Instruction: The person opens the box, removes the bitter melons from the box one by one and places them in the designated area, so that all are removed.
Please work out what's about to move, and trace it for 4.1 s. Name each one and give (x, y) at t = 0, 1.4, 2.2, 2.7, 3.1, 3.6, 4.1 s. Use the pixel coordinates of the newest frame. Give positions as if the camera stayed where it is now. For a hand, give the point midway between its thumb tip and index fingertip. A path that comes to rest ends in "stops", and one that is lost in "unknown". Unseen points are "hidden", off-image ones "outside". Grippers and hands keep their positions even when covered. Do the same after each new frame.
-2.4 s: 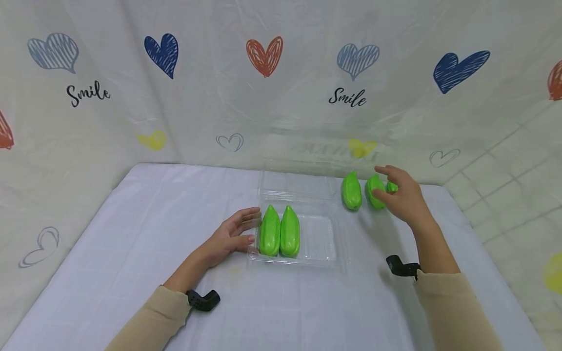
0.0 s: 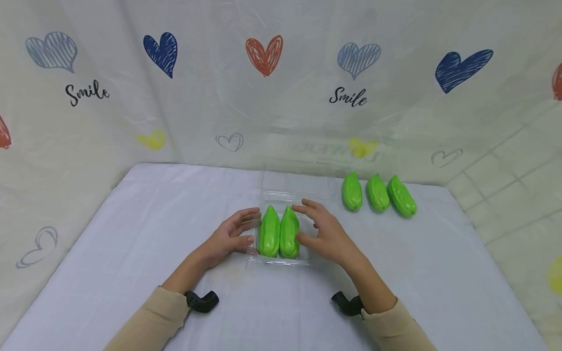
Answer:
green bitter melon: (289, 234) (290, 234) (292, 232) (295, 229) (301, 223) (310, 217) (318, 211)
right hand: (306, 223) (294, 239) (296, 238) (300, 234) (307, 229) (316, 223) (325, 219)

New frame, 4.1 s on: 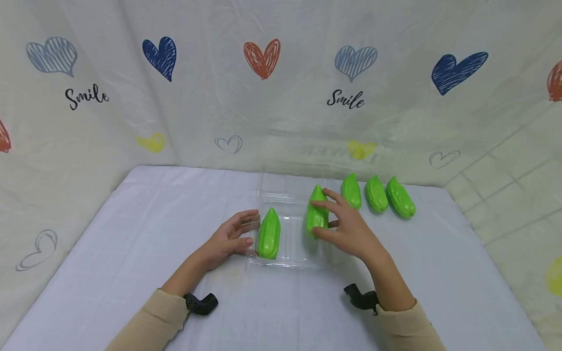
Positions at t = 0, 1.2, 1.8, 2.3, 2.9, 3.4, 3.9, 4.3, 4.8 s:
green bitter melon: (317, 213) (331, 208) (342, 207) (350, 207) (359, 207) (364, 209) (368, 212) stops
right hand: (323, 220) (337, 213) (349, 210) (357, 209) (367, 209) (371, 211) (374, 214) (374, 217) (376, 219)

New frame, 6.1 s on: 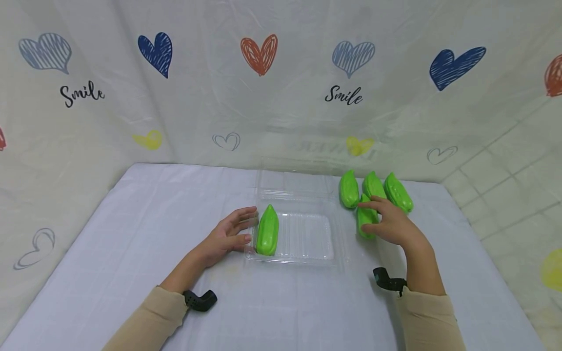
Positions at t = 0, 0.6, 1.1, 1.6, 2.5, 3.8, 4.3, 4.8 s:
right hand: (372, 219) (367, 211) (343, 210) (323, 212) (295, 213) (271, 239) (276, 241) (278, 238)

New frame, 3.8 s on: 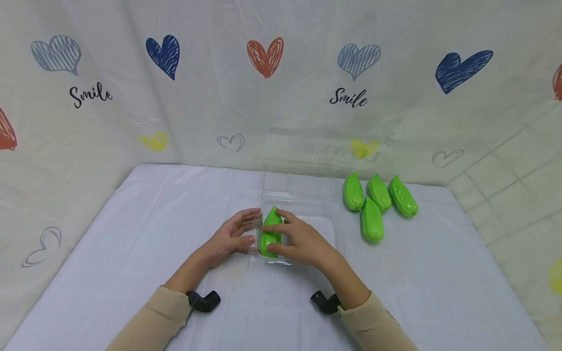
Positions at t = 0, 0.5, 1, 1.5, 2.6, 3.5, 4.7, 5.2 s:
green bitter melon: (270, 234) (276, 233) (277, 232) (277, 231) (287, 220) (304, 209) (333, 199) (338, 197)
right hand: (275, 241) (279, 242) (282, 239) (282, 240) (293, 229) (309, 218) (338, 203) (344, 200)

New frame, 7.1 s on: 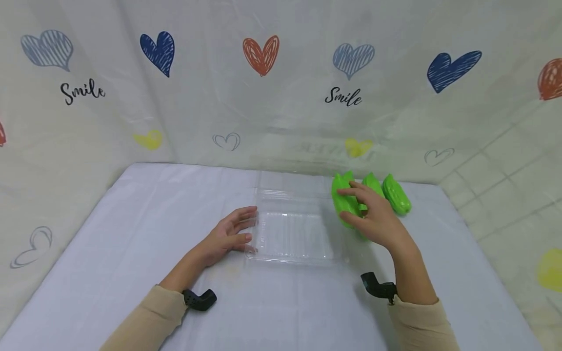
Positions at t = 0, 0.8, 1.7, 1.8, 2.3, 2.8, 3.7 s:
green bitter melon: (346, 201) (374, 205) (394, 214) (395, 215) (395, 219) (396, 222) (395, 225)
right hand: (351, 204) (380, 209) (401, 214) (402, 215) (401, 220) (401, 222) (400, 225)

